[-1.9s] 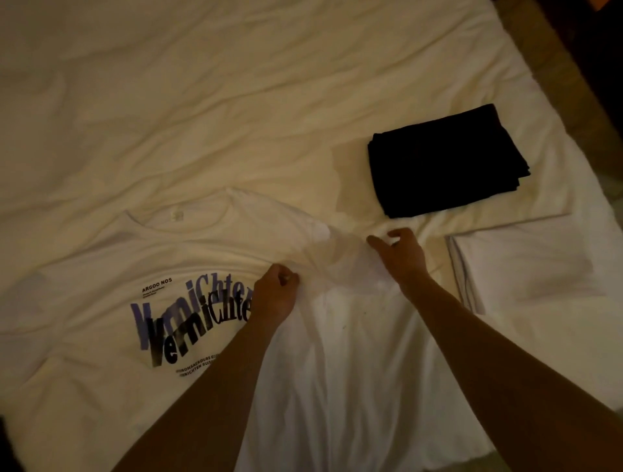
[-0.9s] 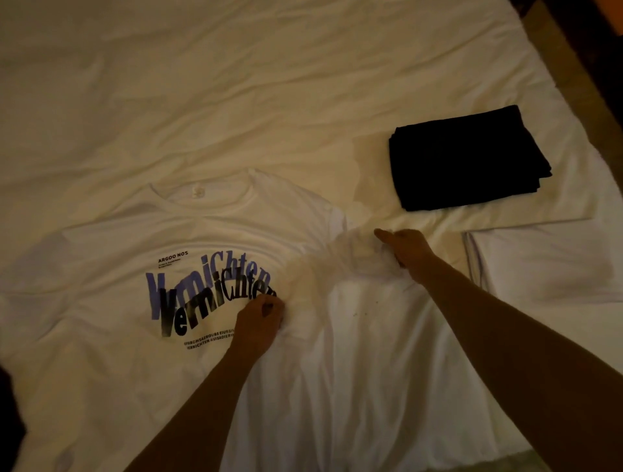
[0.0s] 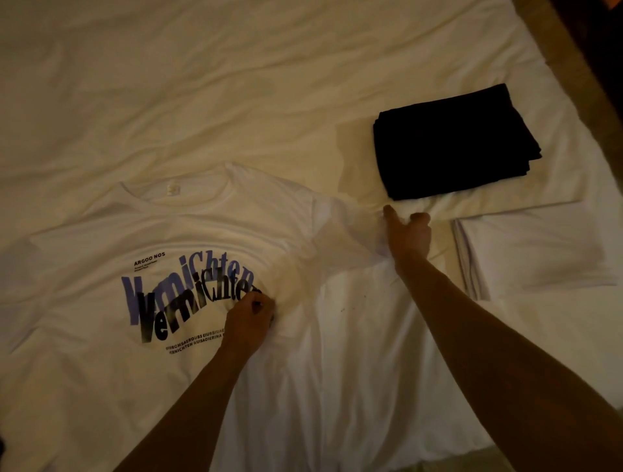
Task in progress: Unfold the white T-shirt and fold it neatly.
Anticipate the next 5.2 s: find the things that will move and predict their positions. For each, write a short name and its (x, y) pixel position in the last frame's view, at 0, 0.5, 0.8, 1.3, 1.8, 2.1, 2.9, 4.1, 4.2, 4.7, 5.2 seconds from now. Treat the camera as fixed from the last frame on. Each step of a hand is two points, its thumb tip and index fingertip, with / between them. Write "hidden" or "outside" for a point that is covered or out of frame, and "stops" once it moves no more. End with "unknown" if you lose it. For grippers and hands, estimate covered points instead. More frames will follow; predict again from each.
white T-shirt with blue and black lettering: (195, 336) (196, 333) (198, 338) (202, 345) (167, 389) (162, 405) (178, 412) (183, 440) (183, 440) (183, 429) (186, 428)
left hand: (271, 297)/(271, 304) (275, 295)/(274, 304) (292, 305)/(290, 305) (214, 378)/(217, 365) outside outside outside outside outside outside outside
right hand: (388, 209)/(409, 216) (388, 208)/(394, 202) (414, 219)/(428, 212) (307, 364)/(328, 356) outside outside (331, 462)/(334, 450) outside outside outside outside

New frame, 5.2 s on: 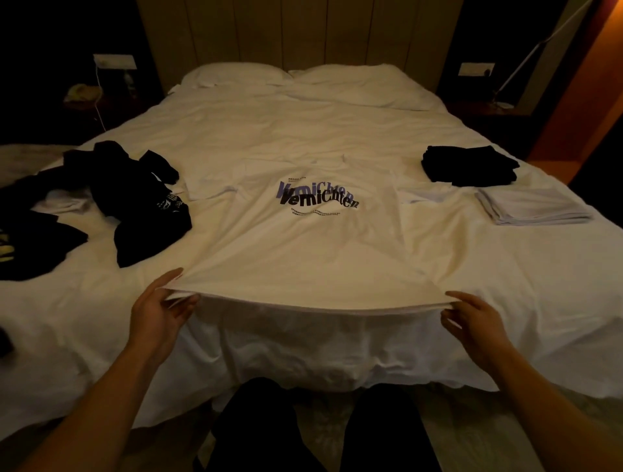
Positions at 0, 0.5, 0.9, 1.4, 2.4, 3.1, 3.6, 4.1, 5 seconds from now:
white T-shirt with blue and black lettering: (313, 226) (311, 230) (312, 232) (312, 232) (290, 187) (294, 187) (296, 193) (297, 178) (318, 215)
left hand: (173, 290)/(185, 272) (182, 318)/(193, 316) (174, 297)/(175, 306) (201, 220)/(203, 223) (188, 161)/(185, 163) (181, 161)/(182, 170) (190, 174)/(191, 179) (261, 122)/(262, 117) (409, 177)/(410, 176)
right hand: (456, 301)/(444, 294) (437, 332)/(429, 325) (432, 295)/(433, 303) (306, 215)/(305, 219) (187, 184)/(184, 182) (183, 179)/(184, 183) (184, 180)/(184, 181) (245, 166)/(245, 163) (436, 188)/(434, 194)

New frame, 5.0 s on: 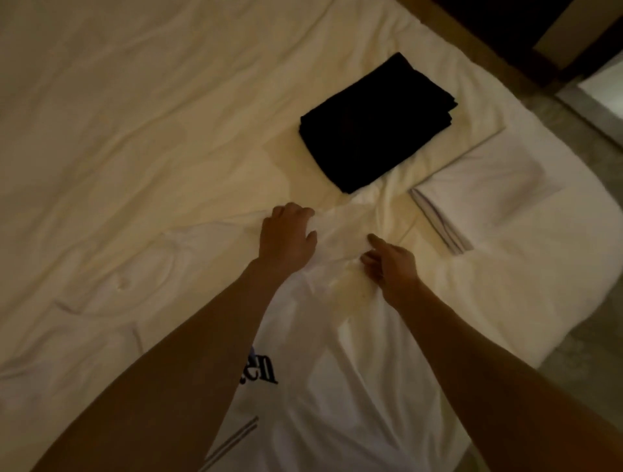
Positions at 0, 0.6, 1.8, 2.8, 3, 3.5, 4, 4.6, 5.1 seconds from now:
white T-shirt with blue and black lettering: (219, 389) (264, 364) (266, 372) (226, 423) (226, 422) (227, 419) (218, 417) (220, 415) (226, 412)
left hand: (314, 228)/(310, 210) (341, 196)/(332, 194) (365, 188)/(371, 181) (157, 378)/(114, 371) (150, 375)/(108, 359) (182, 376)/(164, 338) (140, 349)/(123, 323) (139, 338)/(133, 323) (186, 333)/(173, 320)
right hand: (366, 237)/(367, 249) (345, 254)/(358, 263) (383, 260)/(378, 264) (227, 329)/(249, 297) (231, 330)/(237, 315) (204, 356)/(219, 342) (184, 315)/(184, 288) (180, 325)/(183, 317) (190, 304)/(186, 304)

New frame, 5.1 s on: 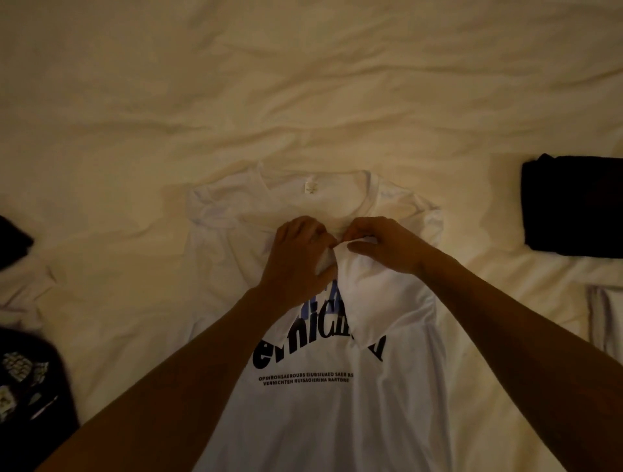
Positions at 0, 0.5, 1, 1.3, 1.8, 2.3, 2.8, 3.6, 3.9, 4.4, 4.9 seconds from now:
white T-shirt with blue and black lettering: (311, 350) (313, 355) (312, 353) (309, 343) (313, 337) (310, 342) stops
left hand: (334, 267)/(328, 248) (326, 245)/(328, 241) (306, 262)/(296, 224) (241, 188)/(222, 183) (229, 156)/(220, 151) (207, 203)/(201, 179) (218, 213)/(191, 191) (202, 190)/(194, 186) (227, 164)/(228, 169) (217, 176)/(219, 172) (251, 173)/(244, 166)
right hand: (350, 245)/(345, 242) (341, 252)/(343, 245) (318, 265)/(326, 233) (388, 196)/(404, 184) (406, 173)/(418, 173) (429, 228)/(439, 230) (301, 235)/(320, 225) (415, 206)/(456, 195) (404, 193)/(415, 193) (431, 201)/(435, 210) (394, 191)/(404, 182)

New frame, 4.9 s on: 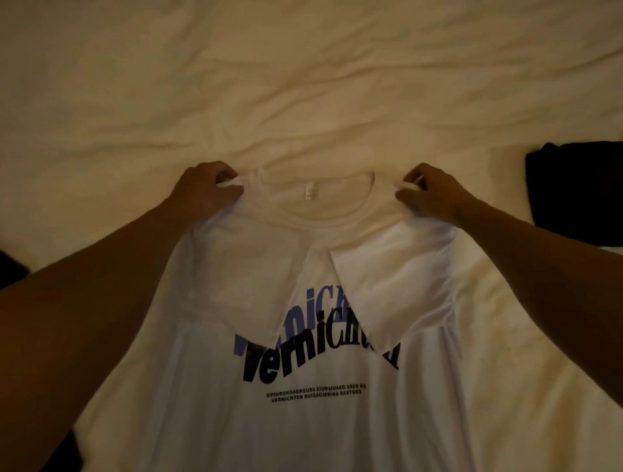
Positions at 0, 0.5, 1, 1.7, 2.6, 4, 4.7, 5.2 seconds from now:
white T-shirt with blue and black lettering: (314, 360) (311, 385) (310, 431) (312, 442) (316, 357) (312, 337) (314, 369) (310, 413)
left hand: (245, 185)/(238, 179) (213, 203)/(213, 199) (213, 420)/(220, 398) (191, 306)/(178, 341) (187, 201)/(174, 195) (188, 193)/(189, 191) (162, 211)/(162, 203) (162, 357)/(161, 343)
right hand: (393, 194)/(404, 183) (430, 217)/(434, 223) (421, 415)/(419, 393) (436, 312)/(450, 323) (454, 188)/(455, 189) (436, 197)/(440, 207) (463, 206)/(464, 211) (471, 345)/(467, 330)

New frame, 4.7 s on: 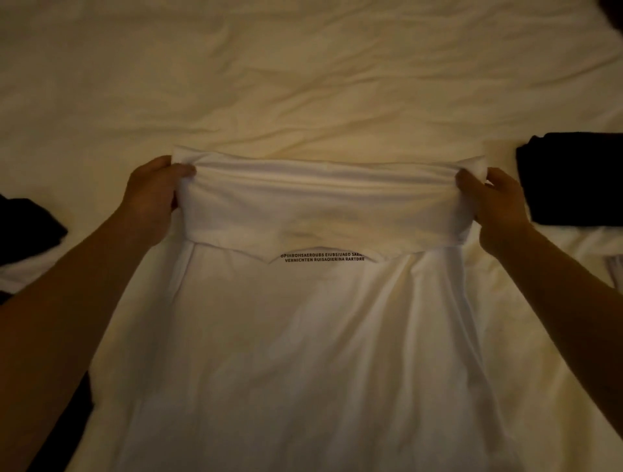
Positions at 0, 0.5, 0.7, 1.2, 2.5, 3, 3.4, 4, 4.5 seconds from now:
white T-shirt with blue and black lettering: (321, 311) (316, 363) (315, 362) (317, 369) (319, 350) (321, 347) (320, 341) (323, 338) (322, 394)
left hand: (193, 168)/(195, 159) (179, 300)/(180, 288) (180, 326)/(189, 319) (167, 314)/(162, 296) (183, 231)/(178, 248) (308, 257)/(307, 236) (197, 246)/(170, 238) (190, 253)/(190, 241) (146, 333)/(152, 309)
right hand: (456, 171)/(458, 177) (470, 293)/(466, 281) (466, 321)/(458, 310) (484, 311)/(472, 307) (455, 244)/(466, 254) (360, 258)/(372, 239) (444, 254)/(473, 254) (460, 256)/(458, 254) (518, 335)/(508, 321)

